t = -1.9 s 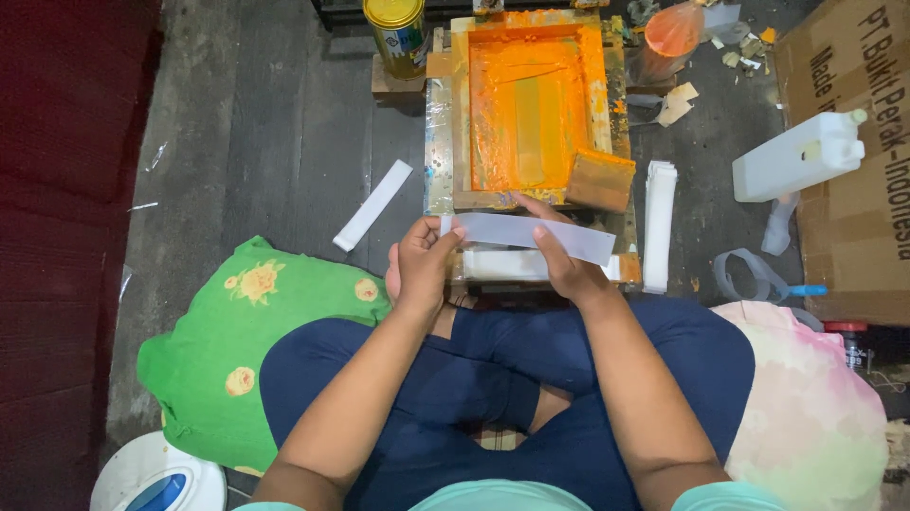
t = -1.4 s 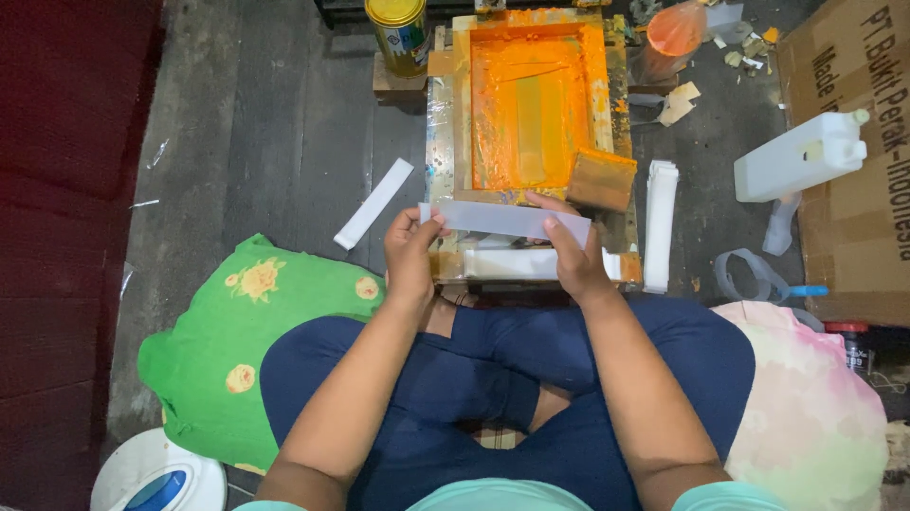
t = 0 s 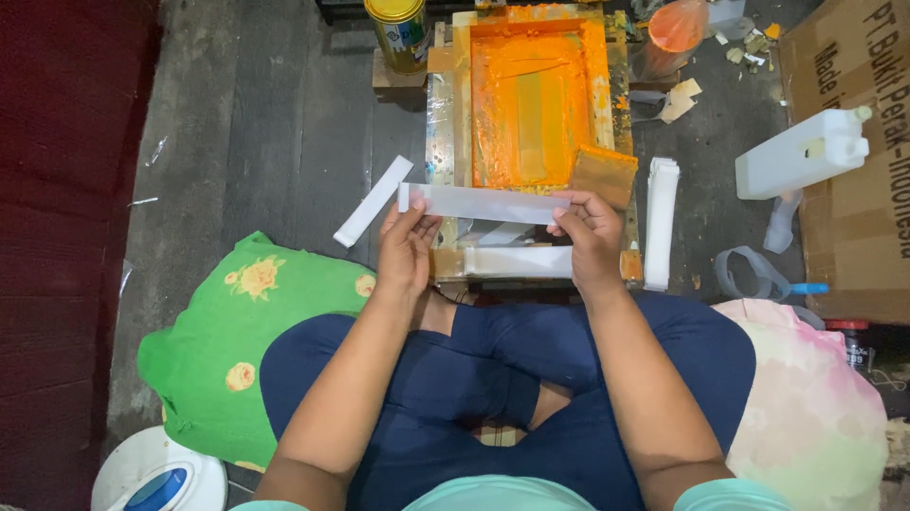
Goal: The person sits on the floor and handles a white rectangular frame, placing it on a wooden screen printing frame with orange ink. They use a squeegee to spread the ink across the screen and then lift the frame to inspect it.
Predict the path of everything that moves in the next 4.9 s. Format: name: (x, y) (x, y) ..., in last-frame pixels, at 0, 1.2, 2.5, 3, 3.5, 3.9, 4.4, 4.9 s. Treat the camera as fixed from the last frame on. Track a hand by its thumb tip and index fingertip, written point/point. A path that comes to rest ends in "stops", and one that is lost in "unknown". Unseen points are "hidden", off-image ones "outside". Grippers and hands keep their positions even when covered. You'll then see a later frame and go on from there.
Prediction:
translucent white plastic strip: (483, 204) (458, 237) (456, 232) (470, 225) (491, 218) (511, 213) (518, 209) (522, 203)
left hand: (421, 203)/(418, 197) (498, 240)/(514, 220) (474, 219)/(495, 214) (463, 215)/(487, 207) (462, 217)/(485, 208) (459, 217)/(485, 213) (460, 212)/(463, 223) (449, 209)/(456, 202)
right hand: (558, 210)/(556, 194) (507, 248)/(514, 250) (521, 235)/(531, 240) (544, 219)/(553, 225) (569, 205)/(574, 211) (591, 199)/(596, 202) (599, 199)/(603, 201) (604, 196)/(608, 198)

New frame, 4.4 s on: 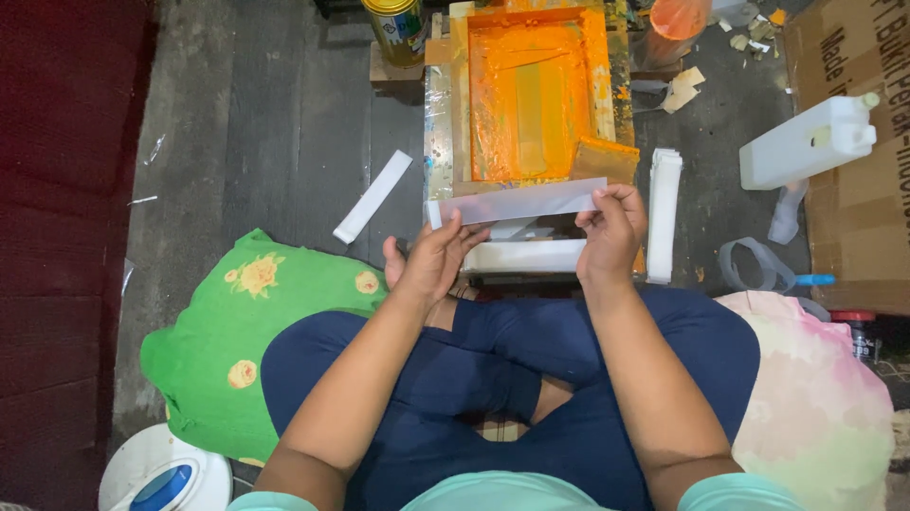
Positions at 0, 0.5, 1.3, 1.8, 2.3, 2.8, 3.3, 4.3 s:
translucent white plastic strip: (518, 203) (522, 196) (519, 196) (517, 194) (518, 186) (516, 183) (518, 186) (521, 189)
left hand: (459, 207)/(462, 217) (448, 204)/(454, 196) (441, 203)/(444, 195) (443, 204)/(439, 198) (441, 205)/(436, 200) (440, 209)/(437, 202) (440, 211)/(438, 202) (446, 206)/(444, 189)

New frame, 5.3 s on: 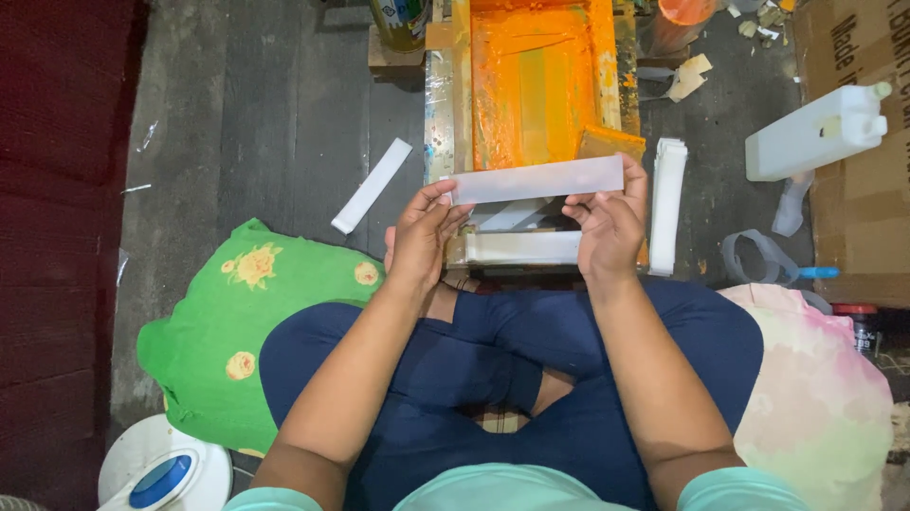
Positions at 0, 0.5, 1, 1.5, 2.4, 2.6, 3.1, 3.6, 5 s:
translucent white plastic strip: (533, 180) (548, 199) (556, 209) (570, 225) (571, 225) (565, 220) (544, 216) (504, 206) (466, 195)
left hand: (447, 200)/(453, 183) (465, 205)/(464, 192) (478, 214)/(468, 182) (497, 229)/(488, 189) (498, 232)/(493, 194) (485, 225)/(481, 194) (463, 209)/(459, 188) (427, 196)/(422, 183) (391, 185)/(382, 179)
right hand: (601, 194)/(619, 159) (549, 203)/(547, 174) (526, 213)/(519, 190) (513, 223)/(505, 195) (518, 220)/(510, 203) (523, 215)/(516, 199) (528, 211)/(522, 193) (526, 208)/(523, 192) (536, 203)/(535, 181)

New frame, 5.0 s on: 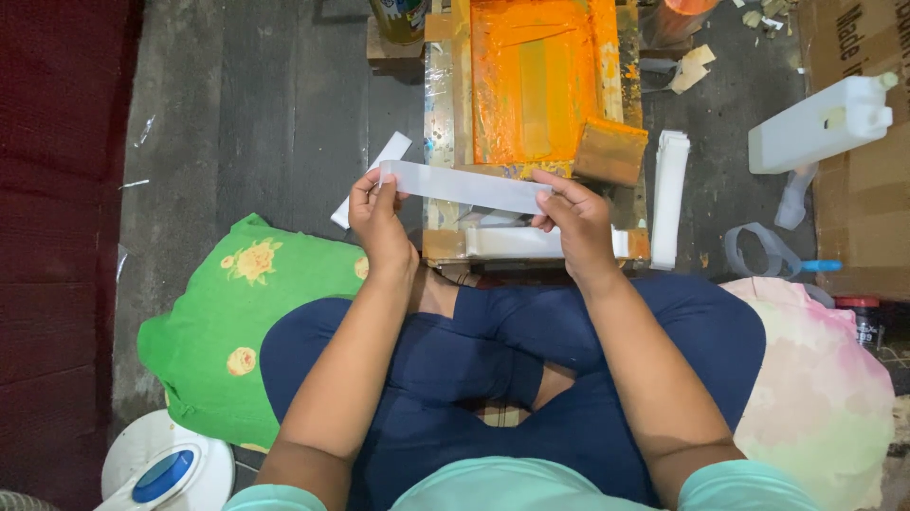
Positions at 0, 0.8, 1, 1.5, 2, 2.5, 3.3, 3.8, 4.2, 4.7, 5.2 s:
translucent white plastic strip: (466, 187) (474, 177) (476, 174) (467, 184) (451, 201) (440, 217) (466, 218) (461, 216) (455, 213) (452, 213) (460, 212)
left hand: (391, 178)/(381, 172) (397, 173)/(392, 166) (399, 170)/(405, 154) (436, 186)/(443, 154) (469, 202)/(481, 173) (498, 217)/(510, 198) (502, 215)/(521, 207) (499, 209)/(518, 204) (492, 208)/(512, 200) (491, 206)/(507, 195) (487, 204)/(500, 191)
right hand: (538, 195)/(536, 173) (560, 182)/(555, 173) (563, 182)/(557, 173) (557, 183)/(552, 177) (537, 195)/(534, 193) (516, 212)/(516, 212) (498, 230)/(503, 232) (504, 227)/(511, 230) (512, 220)/(513, 224) (523, 211)/(524, 216) (533, 201)/(533, 207)

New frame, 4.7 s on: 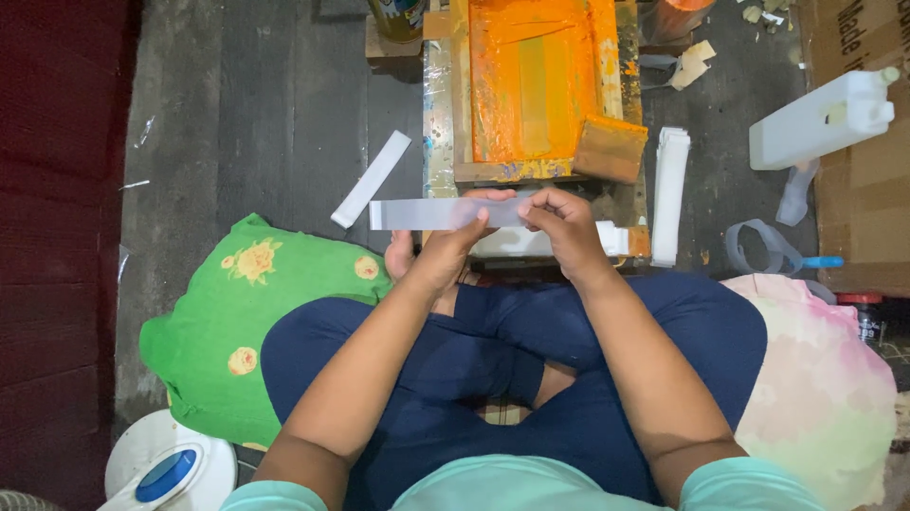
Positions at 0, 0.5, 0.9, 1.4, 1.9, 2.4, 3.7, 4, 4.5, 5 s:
translucent white plastic strip: (449, 213) (457, 212) (464, 209) (476, 207) (491, 203) (505, 199) (525, 194) stops
left hand: (488, 205)/(504, 195) (484, 203)/(497, 190) (481, 203)/(493, 189) (483, 201)/(492, 185) (488, 204)/(495, 183) (494, 213)/(498, 182) (462, 193)/(485, 182) (472, 196)/(482, 188) stops
right hand: (521, 210)/(521, 215) (531, 200)/(531, 206) (542, 194)/(542, 200) (557, 184)/(555, 190) (573, 178)/(569, 181) (589, 171)/(583, 175) (609, 167)/(601, 166) (609, 167)/(601, 166) (592, 167)/(585, 169) (512, 211)/(515, 220)

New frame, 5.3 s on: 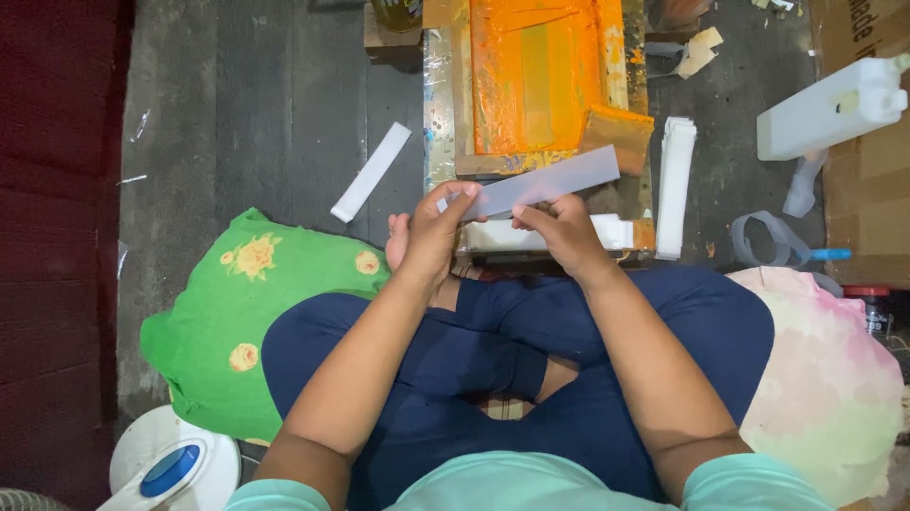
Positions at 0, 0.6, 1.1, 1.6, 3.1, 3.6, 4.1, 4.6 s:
translucent white plastic strip: (532, 186) (537, 165) (534, 168) (527, 173) (518, 172) (515, 182) (512, 187) (524, 198)
left hand: (475, 188)/(479, 187) (485, 197)/(487, 196) (499, 209)/(502, 208) (512, 224)/(512, 218) (509, 220)/(509, 207) (506, 222)/(505, 206) (501, 225)/(498, 211) (515, 240)/(511, 222)
right hand: (513, 208)/(515, 218) (533, 191)/(534, 196) (538, 187)/(539, 190) (540, 186)/(540, 185) (532, 188)/(529, 182) (550, 173)/(538, 159) (566, 179)/(569, 112) (577, 175)/(581, 97)

